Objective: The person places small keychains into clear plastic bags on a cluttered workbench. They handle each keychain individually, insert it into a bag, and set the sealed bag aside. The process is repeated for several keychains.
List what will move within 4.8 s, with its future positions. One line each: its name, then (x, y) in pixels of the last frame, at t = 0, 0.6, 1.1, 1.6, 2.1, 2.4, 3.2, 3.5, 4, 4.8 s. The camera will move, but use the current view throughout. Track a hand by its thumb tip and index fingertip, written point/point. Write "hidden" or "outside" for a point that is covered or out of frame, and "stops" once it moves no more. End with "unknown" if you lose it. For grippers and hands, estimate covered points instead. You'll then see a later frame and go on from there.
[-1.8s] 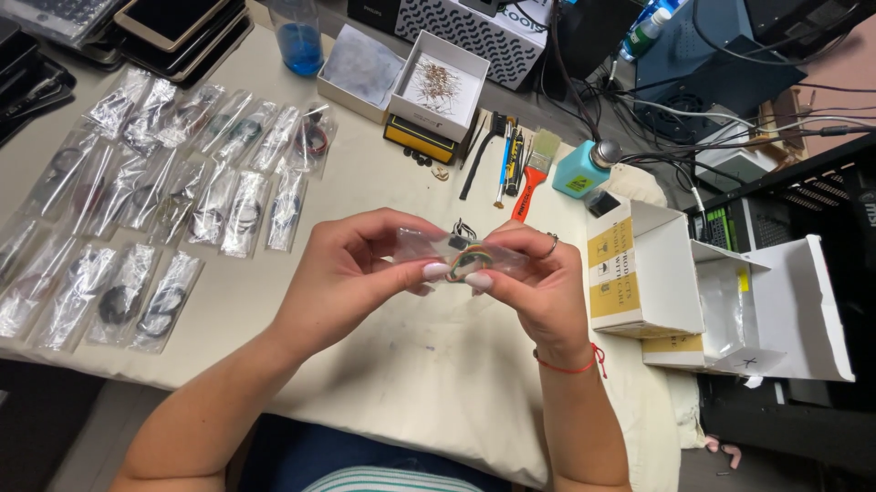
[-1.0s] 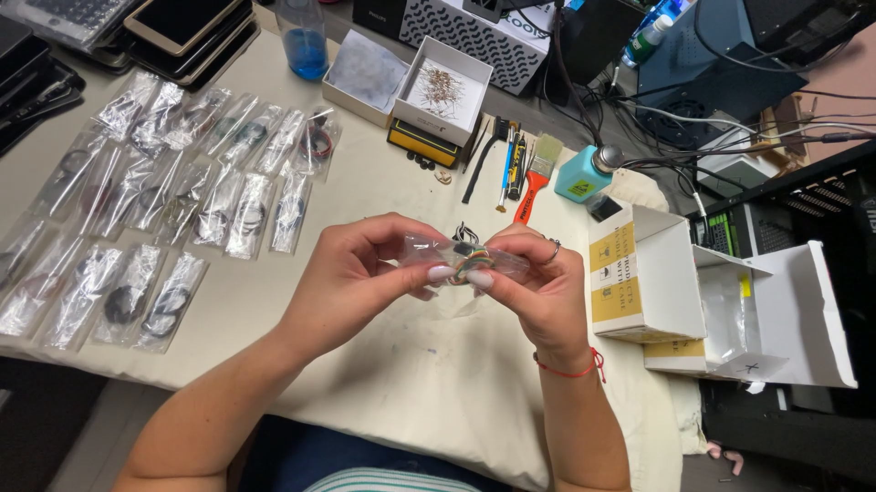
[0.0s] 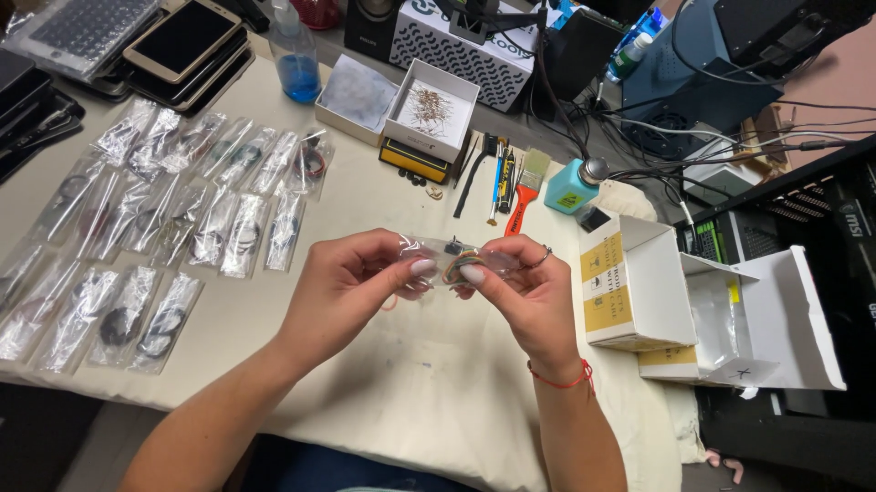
left hand: (425, 265)/(428, 264) (444, 285)/(438, 251) (440, 283)/(438, 261) (437, 284)/(437, 263) (438, 283)/(438, 262) (439, 268)/(439, 253) (428, 262)/(435, 255) (429, 261)/(435, 256) (439, 280)/(433, 252) (438, 277)/(433, 264)
right hand: (465, 275)/(472, 261) (456, 278)/(464, 261) (453, 281)/(461, 264) (453, 282)/(461, 266) (453, 281)/(460, 267) (455, 274)/(463, 260) (468, 264)/(467, 262) (466, 264)/(466, 264) (467, 263)/(464, 252) (454, 271)/(453, 266)

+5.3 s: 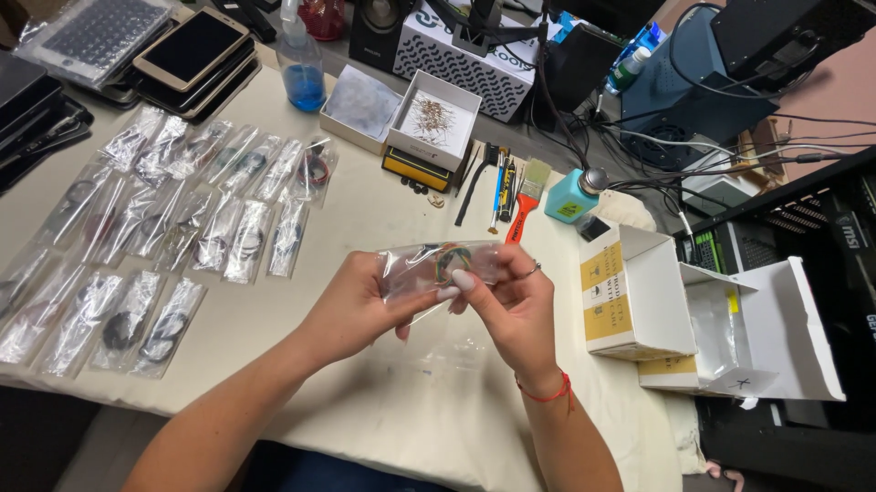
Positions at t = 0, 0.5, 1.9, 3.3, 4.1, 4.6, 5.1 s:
clear bag with multicolored cord keychain: (441, 268) (446, 270) (459, 274) (451, 251) (465, 259) (464, 264) (448, 235)
left hand: (451, 292)/(444, 295) (448, 299)/(446, 310) (411, 261)/(446, 255) (431, 267)/(435, 236) (401, 237)/(439, 242) (442, 295)/(449, 262) (422, 253)/(428, 276)
right hand: (458, 275)/(466, 262) (460, 280)/(469, 243) (502, 279)/(496, 273) (483, 267)/(481, 253) (520, 261)/(498, 260) (496, 255)/(508, 235) (477, 228)/(481, 221)

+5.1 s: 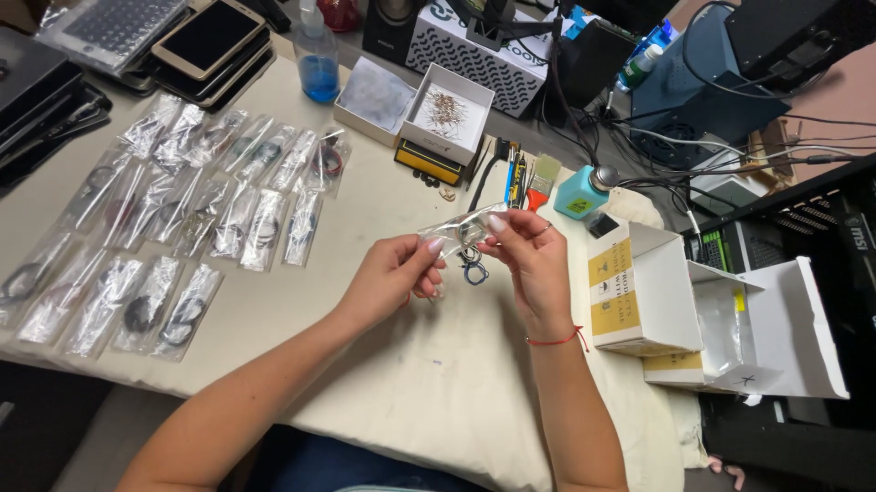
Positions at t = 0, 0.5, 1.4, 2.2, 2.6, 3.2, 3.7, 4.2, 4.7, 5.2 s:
clear bag with multicolored cord keychain: (463, 228) (351, 205) (350, 165) stops
clear plastic bag: hidden hidden hidden hidden (703, 306) (710, 290) (501, 315) (461, 294) (452, 222) (484, 223)
left hand: (438, 245)/(442, 267) (344, 255)/(364, 264) (362, 257)/(373, 273) (365, 263)/(370, 274) (364, 255)/(367, 266) (371, 258)/(374, 268) (488, 276)/(504, 266) (436, 221)/(427, 215) (386, 178)/(348, 127) (466, 290)/(467, 253)
right hand: (491, 221)/(495, 215) (366, 178)/(367, 173) (374, 159)/(371, 155) (743, 304)/(733, 302) (697, 331)/(730, 325) (722, 284)/(729, 284) (533, 291)/(532, 287) (480, 360)/(473, 342) (529, 254)/(529, 257) (497, 258)/(501, 279)

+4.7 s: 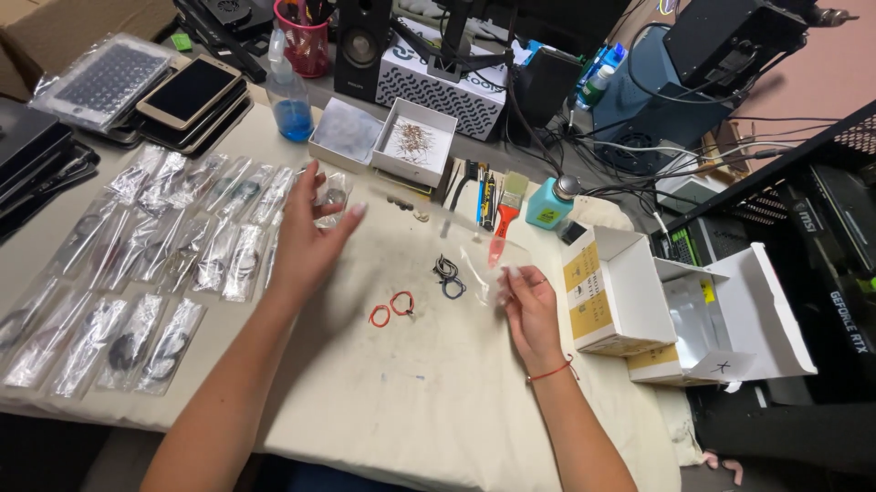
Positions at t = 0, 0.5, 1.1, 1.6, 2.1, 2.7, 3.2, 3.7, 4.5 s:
clear plastic bag: (431, 246) (462, 244) (432, 240) (424, 228) (411, 252) (453, 284) (447, 282) (442, 275) (489, 278)
blue cord keychain: (453, 287) (458, 288) (464, 288) (440, 277) (457, 285) (467, 313) (447, 287) (451, 272) (459, 305)
left hand: (362, 211)/(324, 167) (451, 310)/(449, 274) (397, 259)/(390, 259) (382, 243)/(392, 241) (386, 260)/(390, 240) (418, 312)/(442, 270) (425, 311)/(449, 270) (416, 305)/(452, 267) (450, 296)/(451, 266)
right hand: (510, 270)/(510, 273) (479, 276)/(486, 296) (456, 294)/(466, 281) (443, 304)/(444, 283) (456, 296)/(460, 295) (480, 331)/(477, 330) (447, 310)/(446, 295) (444, 339)/(455, 296) (511, 305)/(537, 302)

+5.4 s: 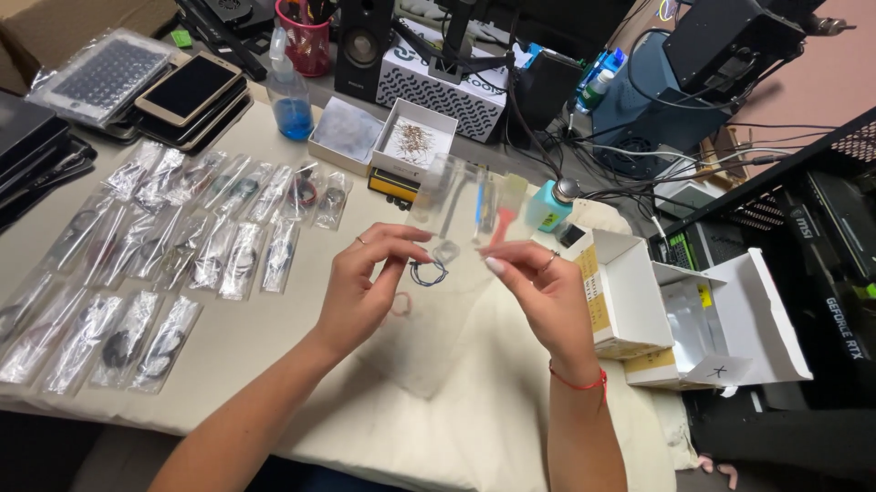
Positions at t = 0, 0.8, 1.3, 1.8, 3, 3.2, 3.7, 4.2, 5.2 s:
clear plastic bag: (449, 273) (458, 260) (452, 254) (439, 257) (420, 221) (417, 208) (459, 215) (451, 247) (438, 323)
blue cord keychain: (428, 271) (435, 284) (432, 289) (429, 289) (406, 321) (409, 312) (418, 255) (414, 253) (420, 272)
left hand: (411, 254)/(425, 258) (421, 263)/(419, 205) (421, 263)/(430, 215) (431, 270)/(446, 229) (428, 282)/(404, 178) (420, 269)/(377, 166) (416, 248)/(419, 237) (402, 252)/(401, 249) (423, 292)/(420, 273)
right hand: (484, 268)/(485, 261) (443, 268)/(443, 259) (448, 268)/(458, 262) (424, 276)/(428, 262) (398, 324)/(402, 303) (411, 311)/(415, 294) (453, 249)/(448, 244) (493, 264)/(492, 262) (501, 284)/(523, 282)

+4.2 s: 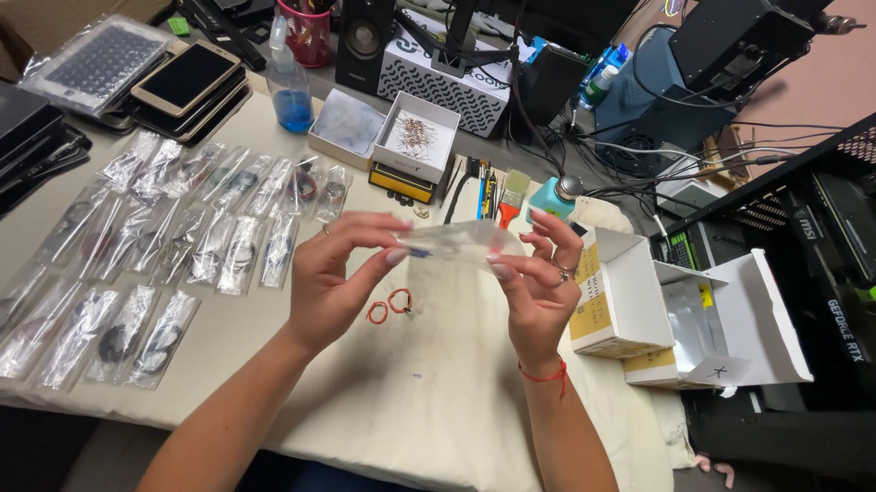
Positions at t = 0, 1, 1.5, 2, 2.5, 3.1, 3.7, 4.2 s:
clear plastic bag: (453, 246) (439, 323) (440, 309) (449, 300) (443, 288) (453, 285) (455, 277) (449, 274)
blue cord keychain: (416, 251) (421, 271) (419, 264) (422, 263) (415, 263) (421, 263) (418, 254) (417, 250)
left hand: (404, 251)/(403, 247) (425, 291)/(421, 272) (419, 284)/(420, 273) (406, 274)/(423, 258) (413, 282)/(419, 258) (409, 269)/(417, 254) (409, 262)/(416, 245) (412, 264)/(406, 236)
right hand: (495, 263)/(495, 261) (503, 283)/(525, 282) (474, 284)/(490, 243) (501, 275)/(493, 267) (510, 287)/(486, 278) (486, 271)/(488, 261) (516, 282)/(484, 260) (482, 269)/(489, 247)

